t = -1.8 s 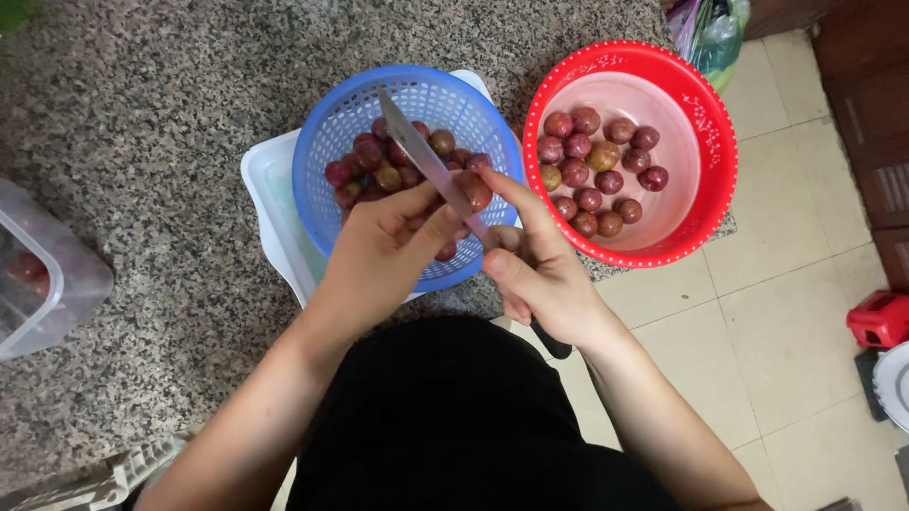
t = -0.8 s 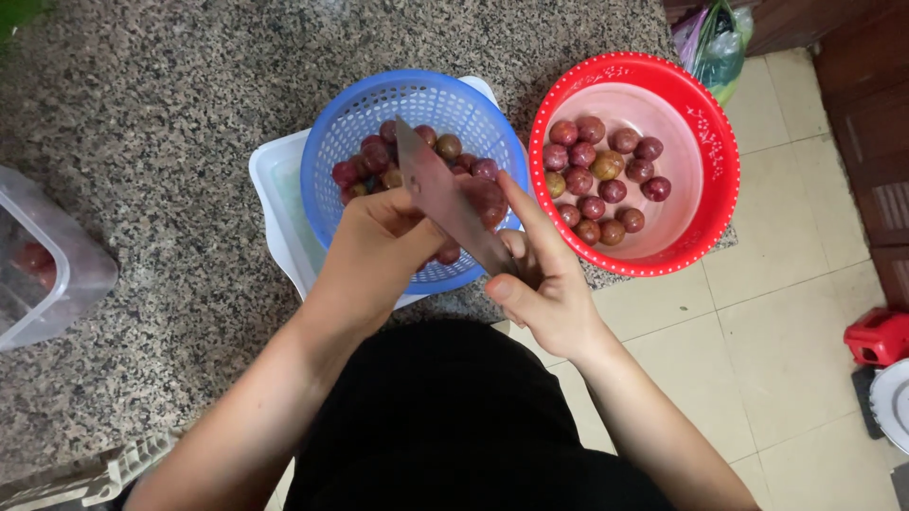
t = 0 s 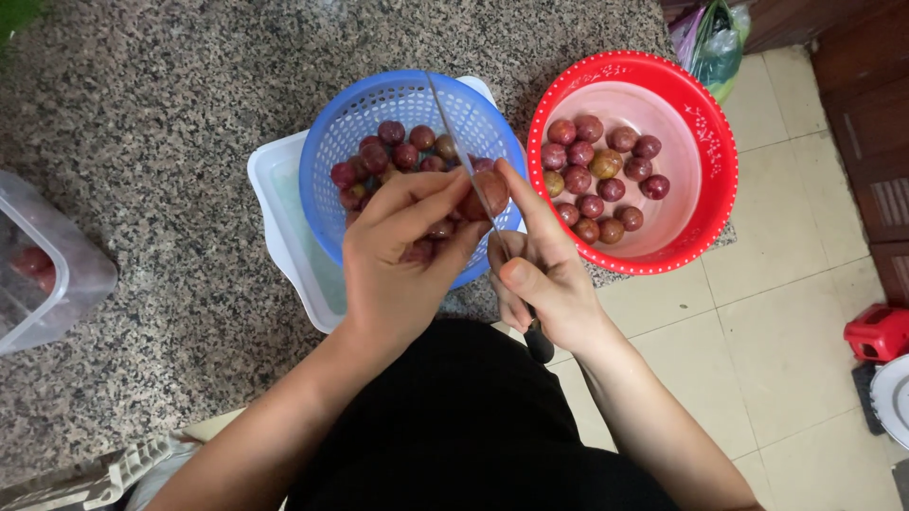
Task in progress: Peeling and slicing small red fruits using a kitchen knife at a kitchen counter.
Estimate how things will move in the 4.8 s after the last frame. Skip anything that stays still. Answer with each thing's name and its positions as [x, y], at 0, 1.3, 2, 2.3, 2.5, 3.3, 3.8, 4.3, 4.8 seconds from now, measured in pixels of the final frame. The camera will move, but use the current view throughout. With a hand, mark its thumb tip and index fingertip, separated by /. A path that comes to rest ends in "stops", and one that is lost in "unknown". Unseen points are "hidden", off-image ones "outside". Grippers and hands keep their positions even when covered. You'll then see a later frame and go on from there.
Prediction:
large kitchen knife with black handle: [483, 202] [525, 200] [795, 225] [794, 229] [782, 221] [642, 204] [615, 202] [585, 186] [579, 203]
small red plum: [484, 194] [442, 180] [641, 172] [641, 191] stops
left hand: [473, 225]/[463, 178] [455, 189]/[470, 176] [693, 182]/[721, 154] [687, 197]/[720, 173] [673, 168]/[690, 148] [384, 232]/[391, 226] [402, 248]/[400, 217] [424, 223]/[425, 218] [430, 212]/[425, 204]
right hand: [515, 267]/[504, 168] [557, 231]/[524, 170] [844, 221]/[805, 182] [839, 227]/[809, 184] [831, 220]/[798, 179] [687, 184]/[629, 174] [657, 184]/[591, 176] [622, 174]/[552, 169] [616, 186]/[548, 173]

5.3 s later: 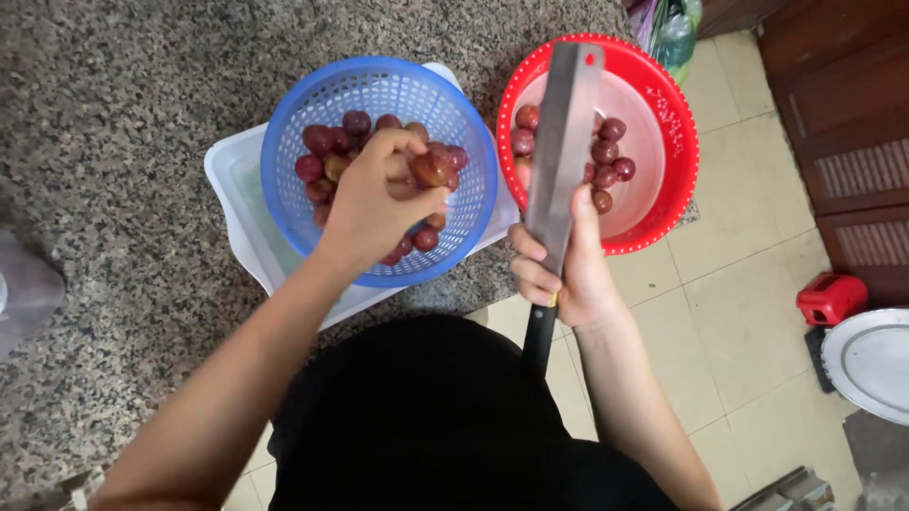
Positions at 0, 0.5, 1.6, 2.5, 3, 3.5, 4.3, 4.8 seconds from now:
large kitchen knife with black handle: [557, 199] [497, 192] [491, 191] [491, 187] [502, 182] [479, 200] [488, 190] [487, 192]
small red-orange plum: [432, 168] [449, 169] [451, 162] [461, 166] [464, 170] [467, 175] [463, 160] [458, 172]
left hand: [440, 195]/[423, 159] [450, 182]/[456, 160] [455, 178]/[446, 157] [469, 190]/[455, 163] [467, 197]/[451, 152] [437, 169]/[460, 179] [451, 172]/[450, 140] [461, 207]/[444, 146]
right hand: [593, 185]/[520, 174] [529, 203]/[487, 237] [520, 211]/[475, 186] [519, 203]/[486, 153] [537, 192]/[470, 209] [497, 239]/[494, 150] [510, 229]/[506, 140] [513, 242]/[496, 150]

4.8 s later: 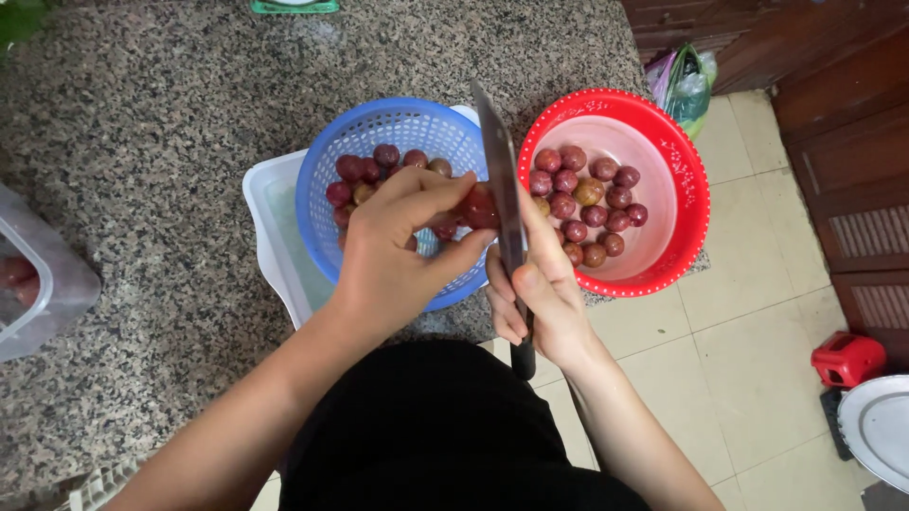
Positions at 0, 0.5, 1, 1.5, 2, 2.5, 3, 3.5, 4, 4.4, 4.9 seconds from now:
large kitchen knife with black handle: [508, 224] [516, 220] [509, 240] [517, 224] [539, 210] [524, 226] [483, 230] [488, 229] [495, 233] [488, 238] [487, 239]
small red-orange plum: [483, 204] [489, 201] [499, 213] [483, 191] [489, 189] [482, 199] [486, 199] [483, 202] [489, 209] [497, 214] [498, 216]
left hand: [484, 236]/[472, 181] [494, 234]/[480, 170] [489, 246]/[484, 193] [462, 197]/[469, 171] [462, 195]/[491, 193] [443, 180]/[484, 219] [458, 195]/[492, 199] [460, 207]/[485, 208] [484, 236]/[477, 184] [464, 206]/[493, 199] [476, 223]/[496, 204]
right hand: [531, 272]/[517, 186] [537, 279]/[533, 185] [528, 306]/[535, 193] [548, 272]/[513, 179] [576, 240]/[511, 255] [559, 259]/[512, 193] [504, 282]/[517, 189] [520, 282]/[509, 194] [513, 271]/[510, 195] [512, 304]/[523, 203] [506, 301]/[522, 204]

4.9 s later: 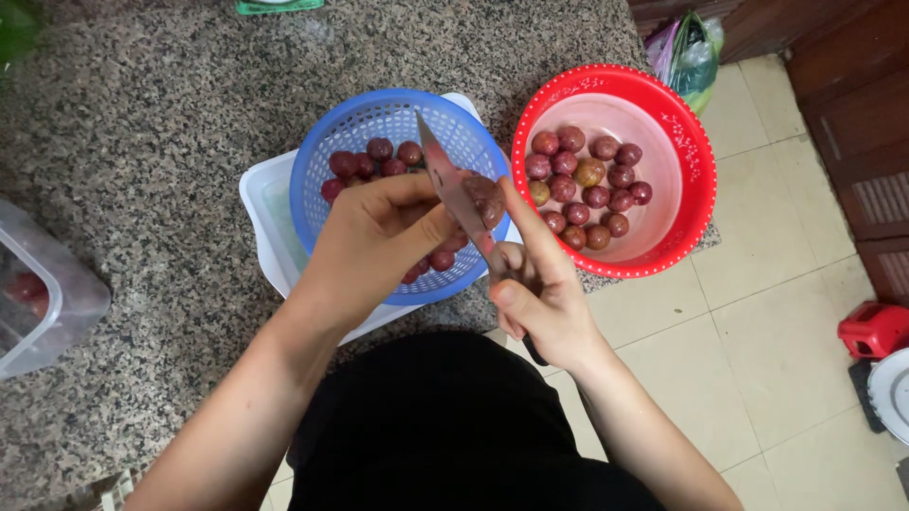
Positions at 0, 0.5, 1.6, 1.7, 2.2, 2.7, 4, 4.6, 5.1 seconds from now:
large kitchen knife with black handle: [473, 227] [466, 254] [490, 222] [489, 222] [487, 239] [513, 232] [517, 211] [473, 230] [474, 243]
small red-orange plum: [480, 203] [474, 211] [493, 201] [496, 201] [495, 212] [490, 212] [473, 183] [472, 191] [482, 210]
left hand: [456, 212]/[479, 191] [446, 214]/[463, 183] [478, 228]/[469, 186] [483, 229]/[473, 176] [473, 241]/[476, 205] [491, 250]/[476, 189] [457, 193]/[464, 168] [425, 173]/[469, 179] [443, 197]/[481, 198]
right hand: [494, 290]/[508, 189] [483, 308]/[501, 196] [515, 282]/[510, 180] [514, 286]/[518, 181] [515, 306]/[518, 189] [543, 288]/[514, 181] [544, 246]/[501, 176] [494, 285]/[505, 184] [487, 292]/[509, 192]

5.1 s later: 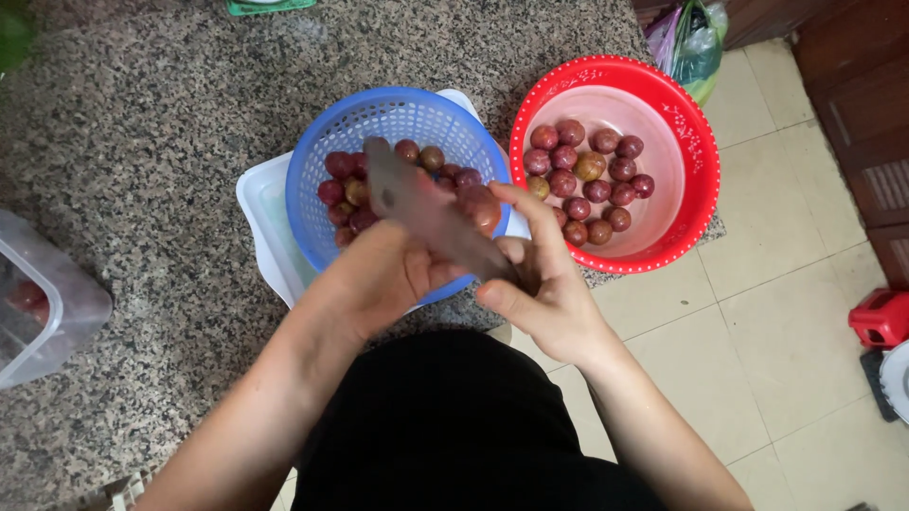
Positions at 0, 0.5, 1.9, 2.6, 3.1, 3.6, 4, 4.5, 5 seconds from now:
large kitchen knife with black handle: [469, 244] [470, 227] [475, 228] [583, 185] [728, 237] [756, 241] [752, 237] [720, 219] [636, 202]
small red-orange plum: [477, 210] [482, 210] [486, 208] [441, 187] [556, 200] [606, 122] [600, 129] [587, 127] [587, 127]
left hand: [437, 198]/[476, 197] [452, 218]/[477, 209] [462, 229]/[472, 199] [442, 196]/[438, 166] [589, 213]/[593, 179] [644, 125]/[662, 105] [647, 129]/[653, 120] [397, 177]/[399, 165] [339, 205]/[349, 191]
right hand: [482, 293]/[503, 191] [493, 277]/[502, 190] [505, 299]/[508, 188] [623, 207]/[548, 176] [772, 219]/[730, 185] [803, 226]/[759, 189] [795, 221]/[751, 184] [763, 201]/[710, 174] [680, 184]/[603, 174]

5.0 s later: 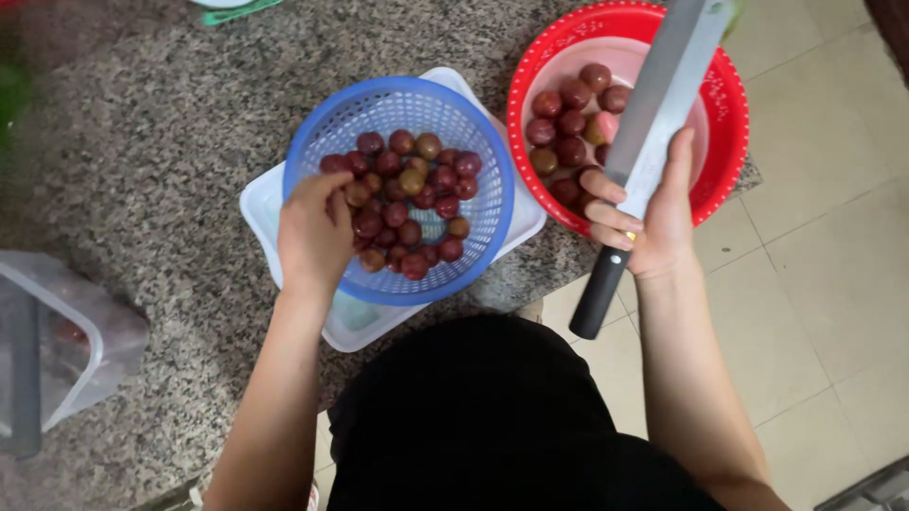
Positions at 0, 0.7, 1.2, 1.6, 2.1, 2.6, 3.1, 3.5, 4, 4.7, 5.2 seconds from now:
large kitchen knife with black handle: [646, 156] [614, 189] [541, 180] [538, 196] [513, 211] [507, 205] [505, 206] [495, 215] [513, 207] [491, 225] [503, 200]
small dark red plum: hidden [361, 163] [456, 172] [489, 166] [494, 168] [495, 177] [503, 176] [503, 184] [510, 183] [499, 195] [469, 164]
left hand: [337, 192]/[345, 177] [375, 180]/[359, 143] [458, 199]/[463, 145] [480, 189]/[483, 153] [485, 194]/[481, 159] [482, 206]/[474, 163] [460, 174]/[490, 163] [482, 208]/[486, 180] [494, 213]/[494, 171] [479, 231]/[477, 195] [464, 196]/[446, 144]
right hand: [696, 130]/[607, 129] [663, 161]/[566, 163] [582, 182]/[494, 161] [561, 232]/[522, 159] [530, 247]/[523, 153] [525, 239]/[520, 158] [522, 257]/[537, 157] [510, 273]/[529, 162] [532, 257]/[535, 156] [520, 292]/[523, 167] [539, 240]/[503, 148]

